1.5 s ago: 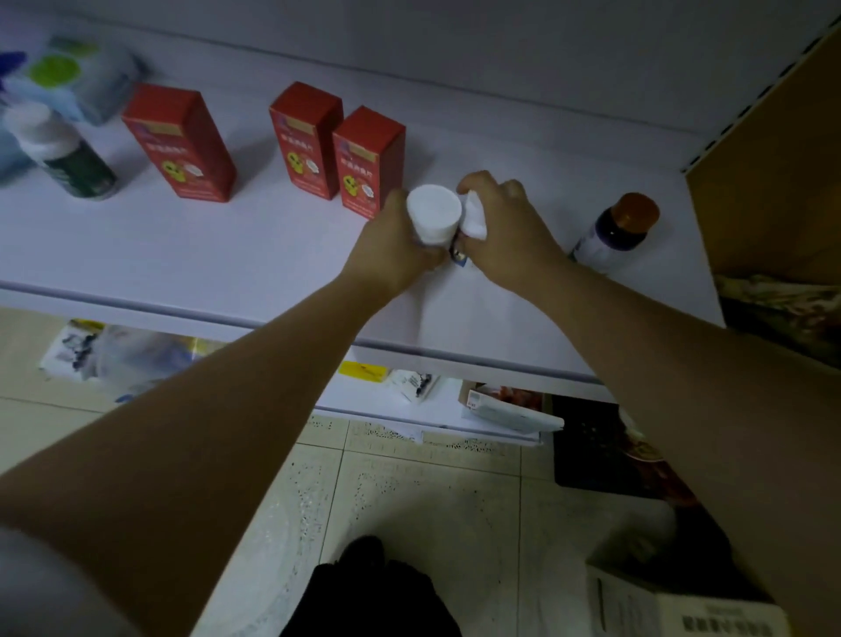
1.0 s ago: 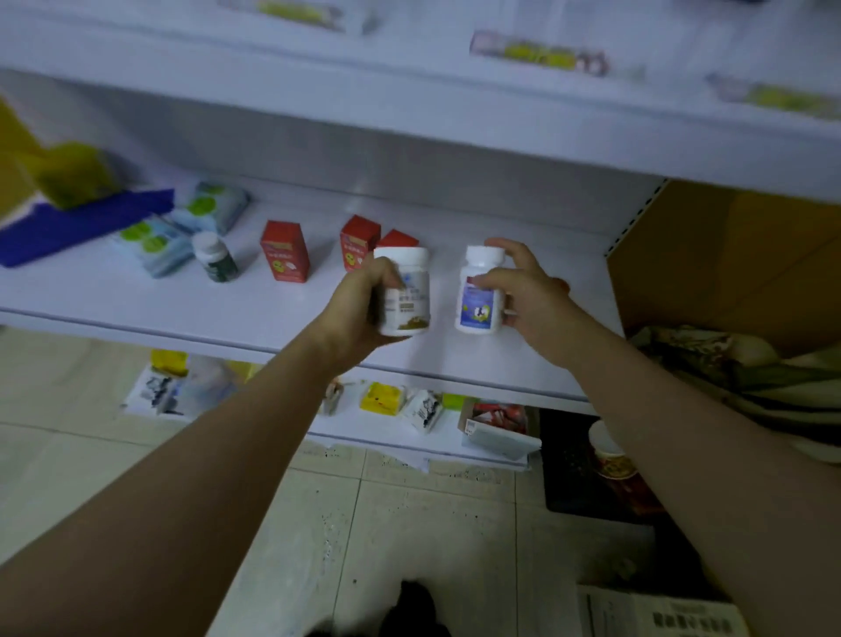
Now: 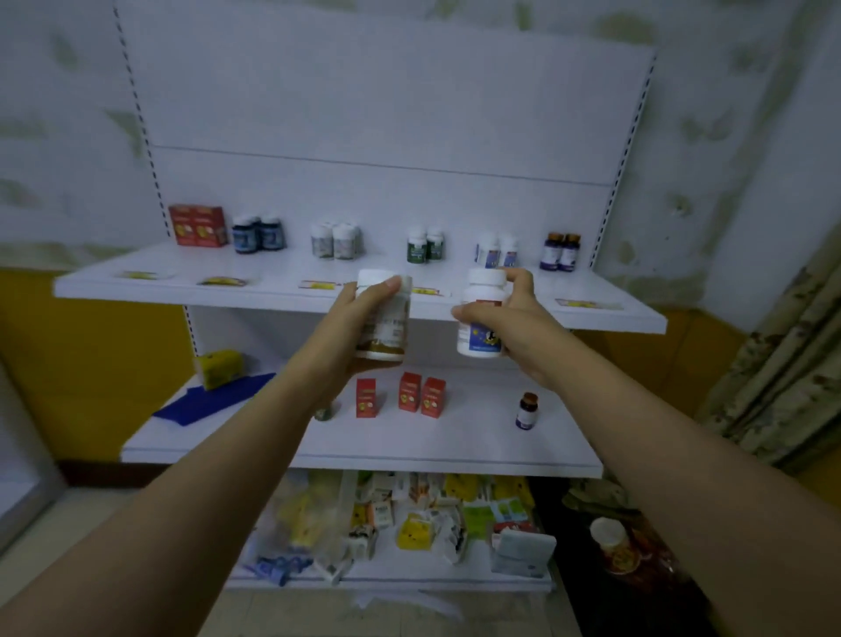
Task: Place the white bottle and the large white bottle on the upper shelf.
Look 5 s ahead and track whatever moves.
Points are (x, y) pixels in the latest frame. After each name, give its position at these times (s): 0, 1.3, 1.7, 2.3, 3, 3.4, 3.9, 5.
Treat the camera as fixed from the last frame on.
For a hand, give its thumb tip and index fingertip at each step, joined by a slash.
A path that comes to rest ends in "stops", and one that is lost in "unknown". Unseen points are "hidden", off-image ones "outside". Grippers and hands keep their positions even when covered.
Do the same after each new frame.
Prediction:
large white bottle: (382, 315) (449, 233) (442, 230) (438, 233) (350, 237) (305, 246) (316, 244) (317, 244)
small white bottle with blue label: (482, 313) (502, 255) (494, 259) stops
left hand: (398, 281)/(399, 287) (467, 249)/(452, 225) (458, 244)/(445, 225) (455, 246)/(442, 228) (366, 243)/(352, 231) (317, 253)/(306, 241) (325, 255)/(314, 245) (278, 268)/(270, 248)
right hand: (452, 306)/(489, 274) (490, 254)/(499, 243) (485, 261)/(498, 252) (483, 266)/(498, 255) (430, 262)/(435, 261) (385, 257)/(393, 255) (370, 260)/(382, 254) (361, 274)/(374, 265)

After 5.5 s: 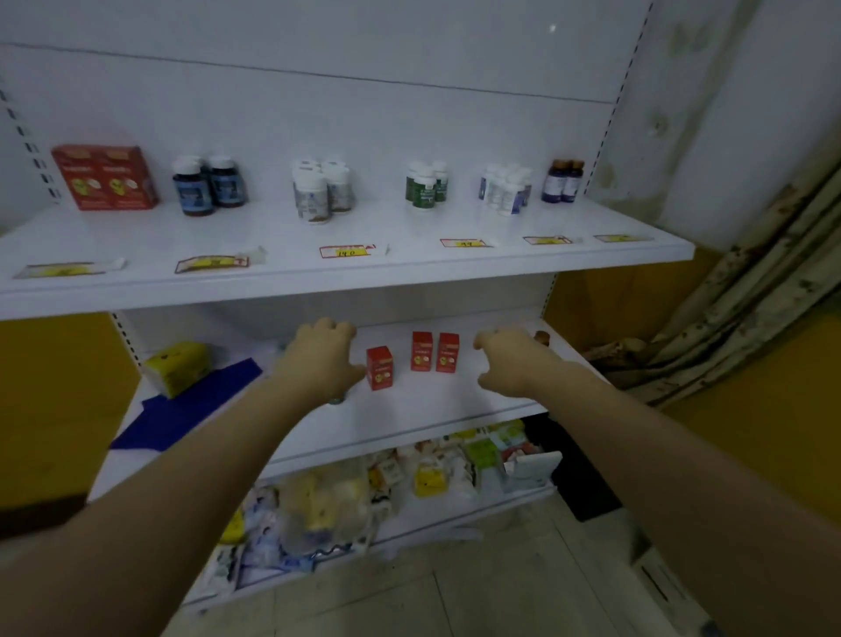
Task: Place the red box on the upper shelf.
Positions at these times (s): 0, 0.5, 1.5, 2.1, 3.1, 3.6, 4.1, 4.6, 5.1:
red box with cartoon chick: (380, 368) (380, 368) (384, 370) (432, 359) (355, 419) outside outside (24, 194) (73, 188)
red box with cartoon chick: (447, 352) (447, 352) (449, 355) (473, 348) (455, 330) (114, 282) (62, 184) (92, 198) (106, 185)
left hand: (366, 365)/(351, 329) (396, 382)/(373, 356) (384, 377)/(375, 355) (438, 338)/(421, 336) (360, 346)/(326, 324) outside outside (19, 180)/(7, 161) (58, 173)/(57, 162)
right hand: (485, 372)/(481, 352) (484, 363)/(476, 338) (449, 358)/(455, 340) (465, 335)/(475, 330) (461, 230)/(409, 276) outside/(70, 204) (2, 146)/(35, 134) (53, 182)/(82, 163) (79, 173)/(100, 156)

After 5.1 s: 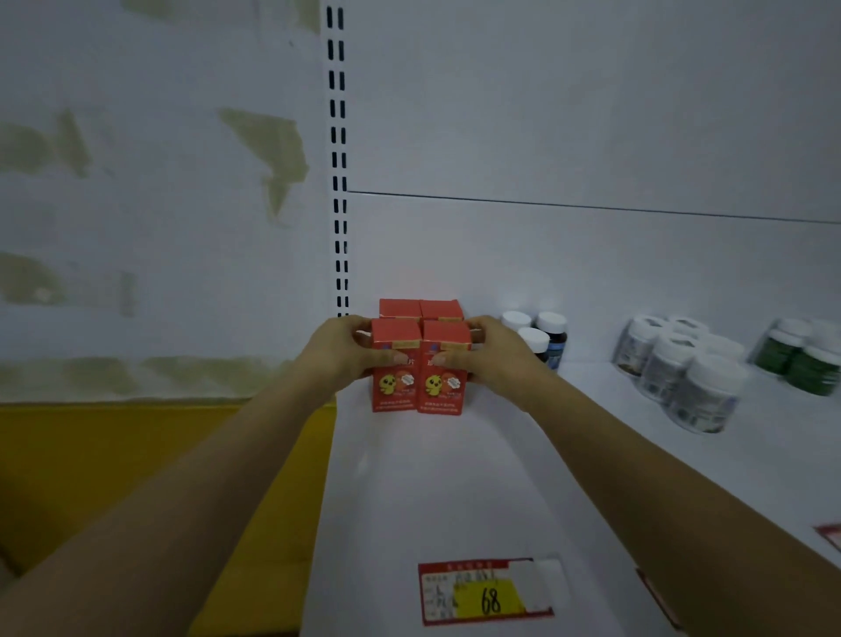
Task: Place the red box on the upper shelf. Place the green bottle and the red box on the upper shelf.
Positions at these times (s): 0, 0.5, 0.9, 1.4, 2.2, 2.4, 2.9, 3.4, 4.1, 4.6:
red box with cartoon chick: (444, 368) (444, 363) (444, 361) (443, 350) stops
red box with cartoon chick: (718, 573) (718, 573) (718, 573) (718, 573) (718, 573) (718, 573) (718, 573) (714, 570) (706, 588) outside
left hand: (406, 359)/(391, 335) (408, 357)/(400, 343) (407, 398)/(382, 384) (437, 490)/(403, 423) outside outside outside outside/(632, 602) outside/(702, 617) outside
right hand: (430, 360)/(451, 332) (433, 366)/(445, 337) (448, 381)/(459, 367) (575, 487)/(571, 427) outside outside outside (789, 636)/(767, 571) (778, 633)/(758, 577) outside

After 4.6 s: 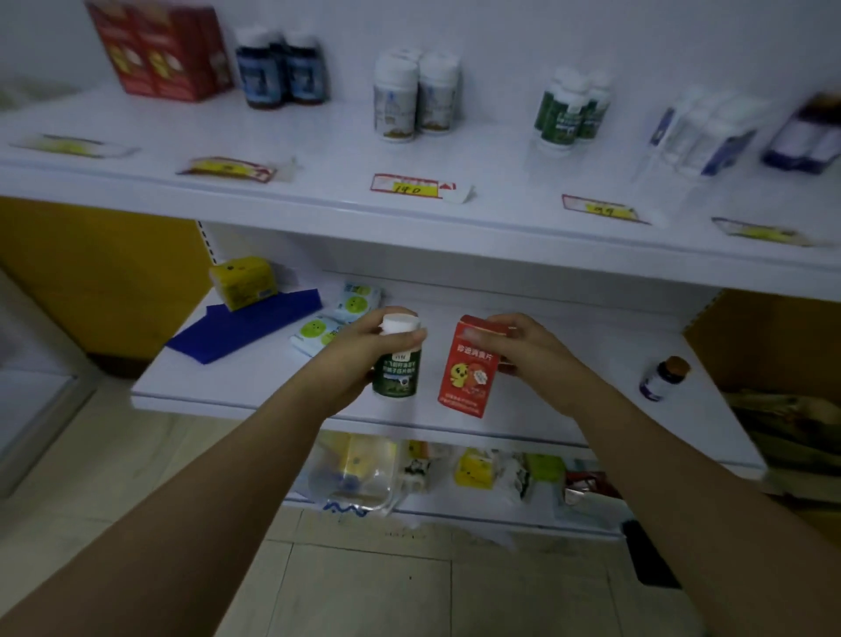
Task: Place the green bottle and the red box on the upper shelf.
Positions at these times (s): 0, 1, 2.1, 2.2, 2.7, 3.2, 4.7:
red box with cartoon chick: (473, 366) (433, 177) (65, 64) (95, 79) (175, 97) (202, 101) hidden
green bottle with white cap: (397, 356) hidden outside outside outside outside (499, 51)

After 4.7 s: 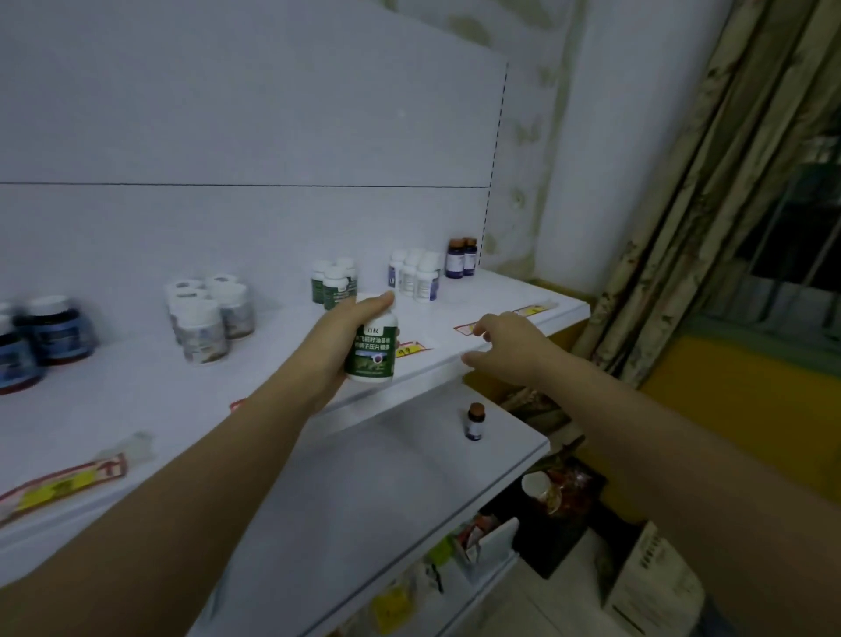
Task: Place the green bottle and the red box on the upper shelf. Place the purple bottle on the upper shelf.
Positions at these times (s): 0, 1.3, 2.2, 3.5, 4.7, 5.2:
green bottle with white cap: (373, 341) (425, 280) (357, 284) stops
left hand: (393, 298)/(398, 306) (427, 290)/(405, 277) (326, 308)/(300, 298) (482, 378)/(452, 358) (471, 438)/(450, 430) (458, 447)/(439, 437)
right hand: (459, 353)/(472, 329) (427, 298)/(421, 286) (355, 303)/(359, 283) (548, 355)/(529, 330) (499, 417)/(497, 392) (468, 419)/(472, 407)

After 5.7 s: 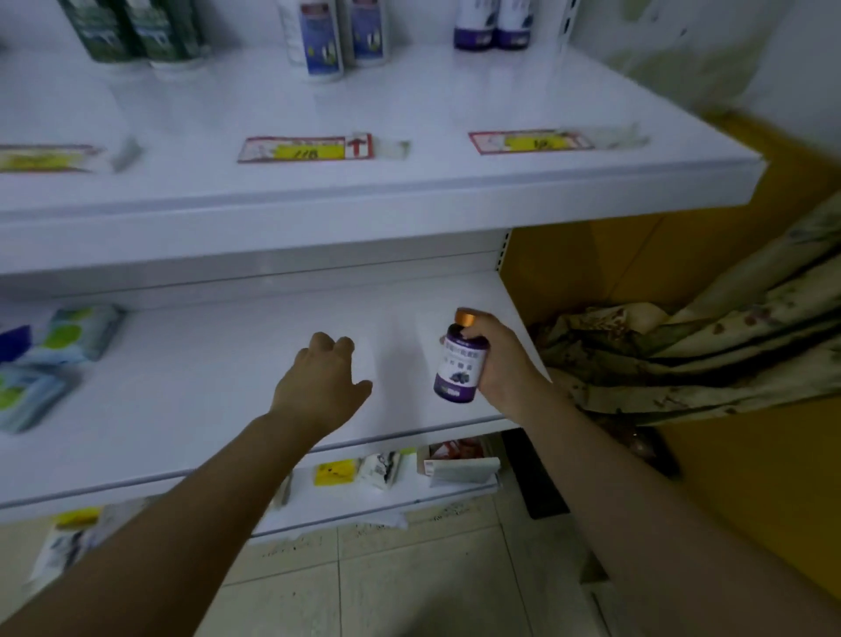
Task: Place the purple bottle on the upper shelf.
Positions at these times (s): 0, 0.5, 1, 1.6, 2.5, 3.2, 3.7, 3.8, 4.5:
purple bottle with orange cap: (461, 357) (511, 421) hidden hidden (523, 2) (492, 1) stops
left hand: (371, 378)/(349, 343) (283, 465)/(250, 408) (87, 631)/(58, 436) (396, 156)/(335, 113) (470, 35)/(445, 24) (480, 45)/(447, 26) (509, 42)/(458, 25) (509, 46)/(462, 26) (501, 40)/(464, 5)
right hand: (457, 334)/(453, 319) (450, 407)/(484, 314) unknown

